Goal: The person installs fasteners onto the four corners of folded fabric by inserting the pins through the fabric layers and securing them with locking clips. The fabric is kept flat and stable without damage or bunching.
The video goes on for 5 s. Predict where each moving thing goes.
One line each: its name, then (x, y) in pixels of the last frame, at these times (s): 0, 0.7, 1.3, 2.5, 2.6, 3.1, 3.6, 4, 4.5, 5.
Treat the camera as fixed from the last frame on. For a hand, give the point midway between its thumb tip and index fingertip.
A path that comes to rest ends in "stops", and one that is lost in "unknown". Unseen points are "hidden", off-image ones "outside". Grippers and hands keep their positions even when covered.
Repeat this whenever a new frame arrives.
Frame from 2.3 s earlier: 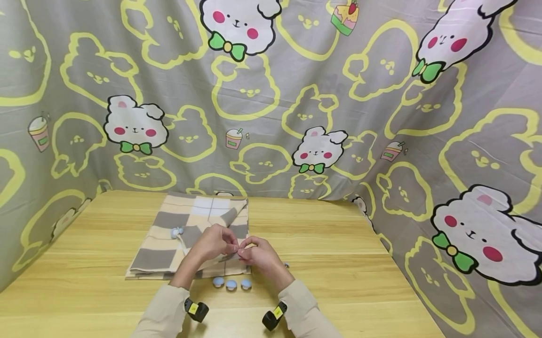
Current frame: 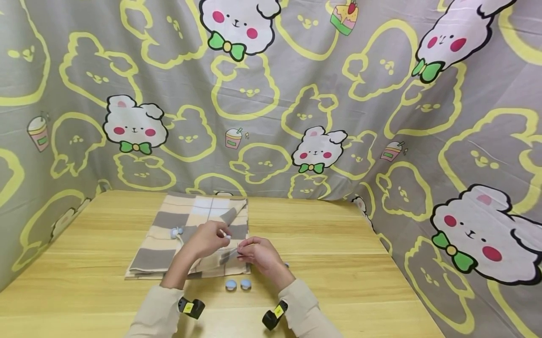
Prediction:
round light blue locking clip: (224, 234) (232, 237) (235, 238) (237, 242) stops
left hand: (229, 241) (233, 238) (236, 239) (240, 245) (240, 245) (240, 246) (239, 250) (234, 254) (235, 253) (230, 250)

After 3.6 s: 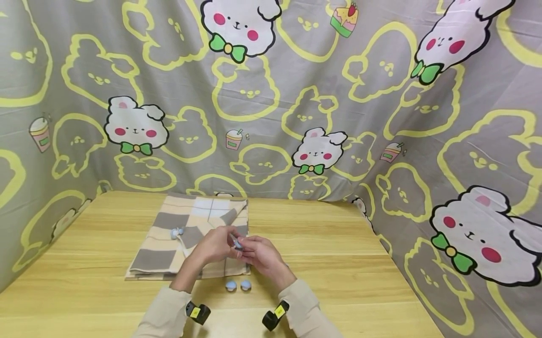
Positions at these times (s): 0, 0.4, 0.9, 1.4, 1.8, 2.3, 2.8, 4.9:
round light blue locking clip: (237, 244) (240, 244) (240, 242) (238, 242) (227, 232) (193, 218) (176, 233) (177, 232)
left hand: (239, 250) (234, 254) (236, 253) (230, 250) (222, 238) (189, 226) (170, 243) (226, 245)
right hand: (238, 243) (239, 242) (238, 242) (239, 244) (243, 240) (242, 244) (241, 247) (245, 271)

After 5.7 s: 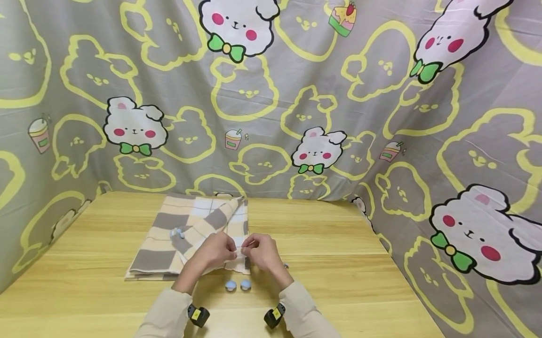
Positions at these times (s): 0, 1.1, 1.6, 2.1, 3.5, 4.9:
small fastener pin: hidden hidden hidden (257, 246) (245, 248) (240, 247)
left hand: (234, 258) (224, 238) (223, 238) (227, 242) (228, 246) (234, 247)
right hand: (242, 251) (273, 265) (272, 266) (248, 255) (237, 257) (237, 254)

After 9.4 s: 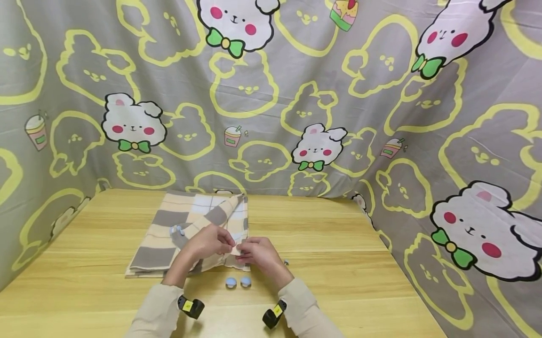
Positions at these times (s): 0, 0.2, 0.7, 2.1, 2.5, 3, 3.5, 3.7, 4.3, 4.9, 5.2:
round light blue locking clip: (231, 282) (231, 282) (231, 282) (235, 283) (233, 275) (230, 265) (228, 236) (229, 234) (232, 235) stops
left hand: (231, 250) (231, 251) (231, 251) (231, 286) (230, 286) (228, 270) (229, 239) (230, 236) stops

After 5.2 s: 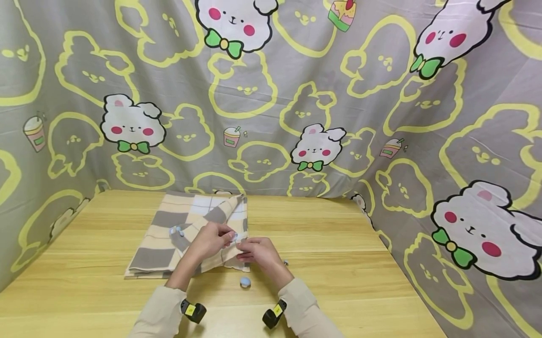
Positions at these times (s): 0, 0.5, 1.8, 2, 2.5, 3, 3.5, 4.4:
round light blue locking clip: (235, 238) (235, 238) (236, 240) (236, 241) (236, 242) (236, 242) (231, 231) (183, 226)
left hand: (233, 237) (236, 239) (235, 244) (236, 245) (235, 247) (232, 252) (224, 241) (176, 239)

